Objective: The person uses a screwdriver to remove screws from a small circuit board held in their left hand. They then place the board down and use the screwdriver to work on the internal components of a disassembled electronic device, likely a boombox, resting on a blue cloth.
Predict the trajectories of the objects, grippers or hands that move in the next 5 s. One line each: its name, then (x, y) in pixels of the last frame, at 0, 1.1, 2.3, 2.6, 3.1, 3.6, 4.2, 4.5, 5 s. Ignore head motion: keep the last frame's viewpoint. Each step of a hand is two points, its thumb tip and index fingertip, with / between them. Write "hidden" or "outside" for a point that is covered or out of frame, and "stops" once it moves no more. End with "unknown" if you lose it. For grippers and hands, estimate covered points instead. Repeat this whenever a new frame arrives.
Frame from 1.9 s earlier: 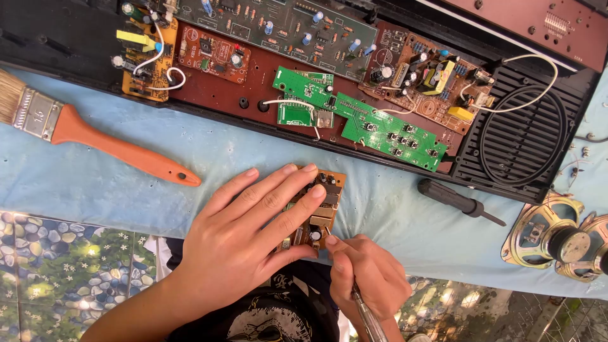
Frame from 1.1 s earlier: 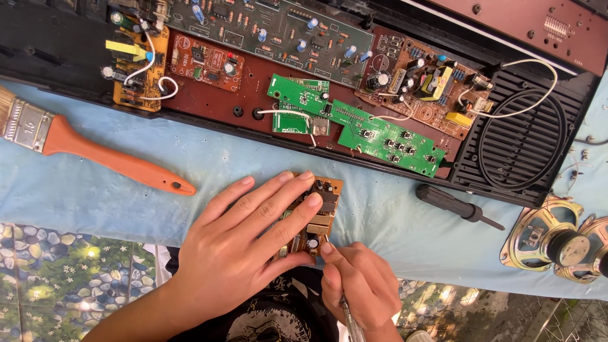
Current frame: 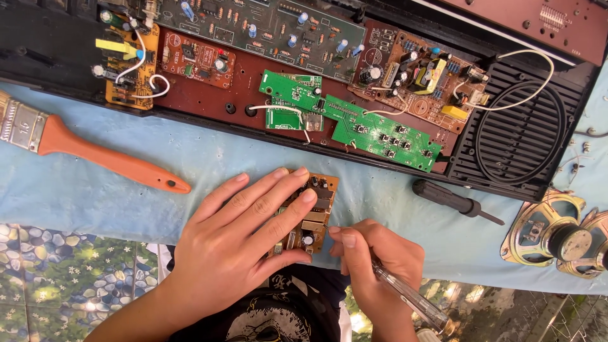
clear-handled tester screwdriver: (389, 278) (384, 296) (378, 298) (371, 307) (374, 306) (345, 314) (377, 296) (371, 302) (377, 310)
right hand: (349, 230)/(331, 238) (348, 239)/(332, 251) (352, 242)/(335, 249) (342, 249)/(331, 252) (348, 253)/(332, 258) (321, 258)/(320, 252) (342, 241)/(327, 248) (341, 246)/(329, 256) (366, 264)/(326, 250)

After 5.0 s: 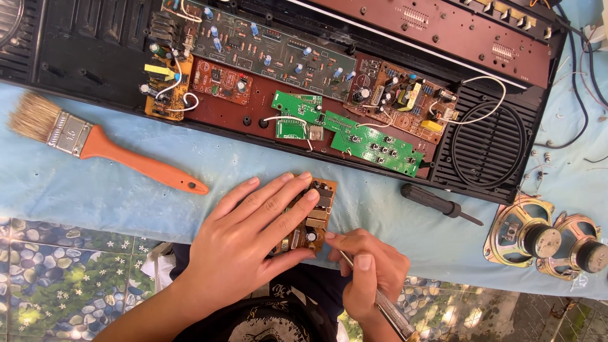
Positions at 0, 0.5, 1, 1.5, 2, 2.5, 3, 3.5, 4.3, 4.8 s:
small brown circuit board: (307, 216) (306, 215) (307, 214) (307, 214) (308, 222) (304, 225) (289, 197) (291, 195) (301, 230) (299, 245)
clear-handled tester screwdriver: (374, 293) (373, 297) (374, 289) (370, 294) (375, 302) (362, 289) (360, 291) (357, 278) (368, 292) (375, 289)
left hand: (317, 245)/(316, 194) (317, 248)/(315, 195) (318, 249)/(316, 193) (318, 249)/(315, 193) (315, 249)/(319, 197) (307, 251)/(322, 197) (287, 228)/(303, 165) (298, 226)/(306, 161) (311, 258)/(322, 199) (309, 272)/(314, 218)
right hand: (363, 249)/(327, 244) (361, 253)/(325, 260) (362, 246)/(328, 249) (365, 251)/(326, 245) (364, 261)/(327, 249) (358, 253)/(321, 245) (360, 262)/(329, 266) (356, 250)/(317, 243) (358, 258)/(321, 245) (368, 255)/(330, 241)

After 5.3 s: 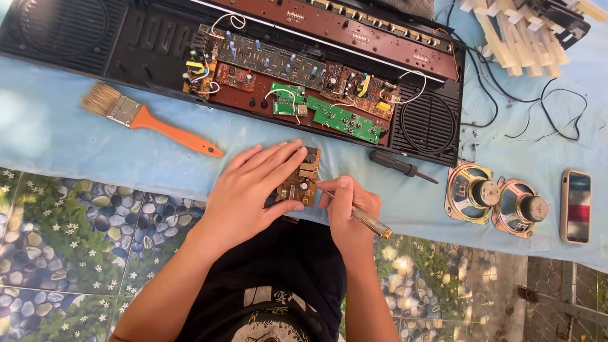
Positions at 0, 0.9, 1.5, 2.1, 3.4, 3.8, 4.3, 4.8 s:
small brown circuit board: (296, 175) (299, 177) (299, 177) (295, 183) (309, 180) (426, 42) (362, 22) (366, 34)
clear-handled tester screwdriver: (354, 211) (359, 214) (357, 214) (361, 213) (391, 175) (461, 102) (393, 87) (399, 93)
left hand: (303, 208)/(306, 150) (306, 206)/(309, 151) (306, 206)/(308, 153) (308, 212)/(308, 155) (322, 215)/(329, 136) (424, 98)/outside (354, 21)/(352, 9) (373, 46)/(373, 30)
right hand: (345, 177)/(315, 190) (347, 181)/(317, 198) (348, 180)/(320, 193) (351, 182)/(321, 198) (377, 188)/(386, 156) (443, 63)/(446, 47) (375, 56)/(377, 38) (382, 55)/(381, 43)

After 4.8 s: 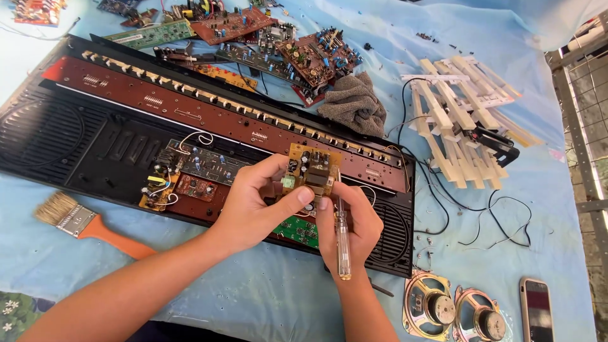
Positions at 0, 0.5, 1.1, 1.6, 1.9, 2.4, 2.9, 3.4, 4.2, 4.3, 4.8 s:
small brown circuit board: (311, 178) (302, 172) (281, 167) (281, 166) (281, 162) (286, 169) (298, 179) (307, 190) (310, 194) (307, 192) (303, 184)
clear-handled tester screwdriver: (342, 228) (375, 232) (322, 241) (319, 241) (319, 238) (329, 240) (364, 235) (374, 219) (374, 215) (373, 216) (363, 218)
left hand: (314, 194)/(316, 177) (302, 179)/(299, 176) (282, 171)/(289, 145) (284, 171)/(289, 147) (285, 169)/(289, 147) (289, 172)/(296, 150) (298, 180)/(308, 163) (309, 191)/(320, 172) (312, 194)/(322, 179) (310, 190)/(318, 179) (304, 179)/(313, 171)
right hand: (327, 194)/(326, 183) (384, 243)/(373, 188) (308, 218)/(311, 209) (306, 216)/(309, 211) (307, 214)/(309, 208) (310, 221)/(314, 211) (361, 229)/(341, 211) (373, 200)/(348, 214) (374, 196)/(347, 214) (366, 200)/(345, 212) (349, 211)/(340, 206)

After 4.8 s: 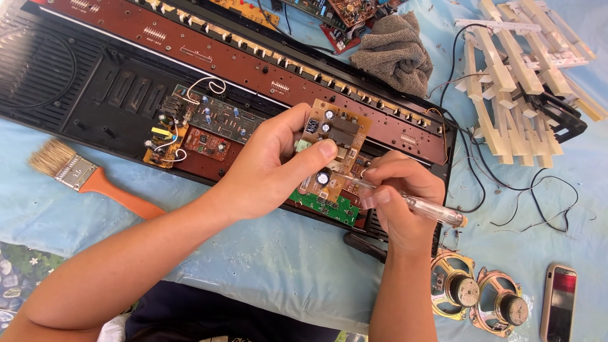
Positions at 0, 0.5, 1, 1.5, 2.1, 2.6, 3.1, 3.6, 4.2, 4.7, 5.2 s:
small brown circuit board: (331, 151) (329, 149) (331, 153) (326, 150) (324, 134) (320, 134) (314, 131) (314, 132) (305, 120) (309, 129) (310, 134)
clear-handled tester screwdriver: (399, 197) (397, 198) (399, 198) (395, 214) (394, 216) (363, 223) (357, 226) (336, 220) (370, 215) (356, 218) (356, 221)
left hand: (333, 145)/(343, 135) (331, 144)/(340, 135) (331, 148)/(344, 133) (338, 155)/(308, 156) (326, 134)/(331, 115) (331, 144)/(305, 136) (320, 129)/(322, 104) (326, 140)/(314, 118) (311, 116)/(311, 98) (313, 128)/(316, 106) (312, 132)/(317, 105)
right hand: (383, 188)/(371, 180) (382, 184)/(367, 179) (380, 187)/(364, 183) (358, 186)/(349, 187) (374, 196)/(369, 179) (339, 183)/(337, 179) (341, 193)/(346, 184) (328, 177)/(328, 179) (355, 176)/(357, 171) (334, 182)/(335, 176) (337, 188)/(337, 181)

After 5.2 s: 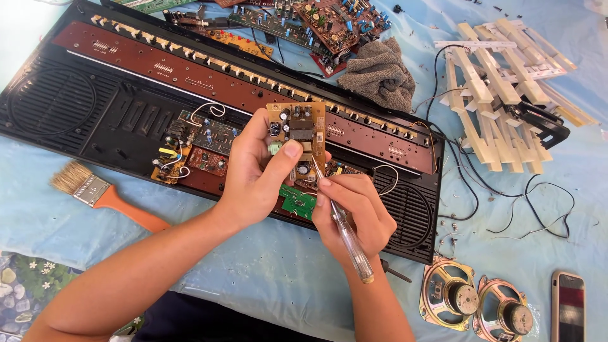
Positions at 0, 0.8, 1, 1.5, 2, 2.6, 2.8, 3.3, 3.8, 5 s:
small brown circuit board: (296, 144) (292, 140) (289, 139) (289, 142) (295, 136) (305, 160) (308, 160) (313, 167) (314, 169) (300, 141)
clear-handled tester screwdriver: (341, 221) (314, 227) (311, 230) (331, 224) (382, 207) (354, 207) (354, 208) (361, 216) (363, 210) (352, 200)
left hand: (297, 143)/(303, 120) (301, 145)/(280, 144) (293, 143)/(275, 138) (291, 146)/(276, 142) (293, 128)/(301, 117) (313, 158)/(299, 160) (312, 162)/(302, 157) (317, 171)/(298, 172) (318, 181)/(307, 158) (298, 143)/(304, 125)
right hand: (323, 192)/(323, 186) (307, 188)/(310, 183) (307, 187)/(308, 184) (314, 190)/(314, 187) (370, 176)/(354, 164) (333, 172)/(335, 166) (331, 171)/(337, 168) (340, 176)/(347, 179) (342, 178)/(347, 178) (382, 204)/(412, 163)

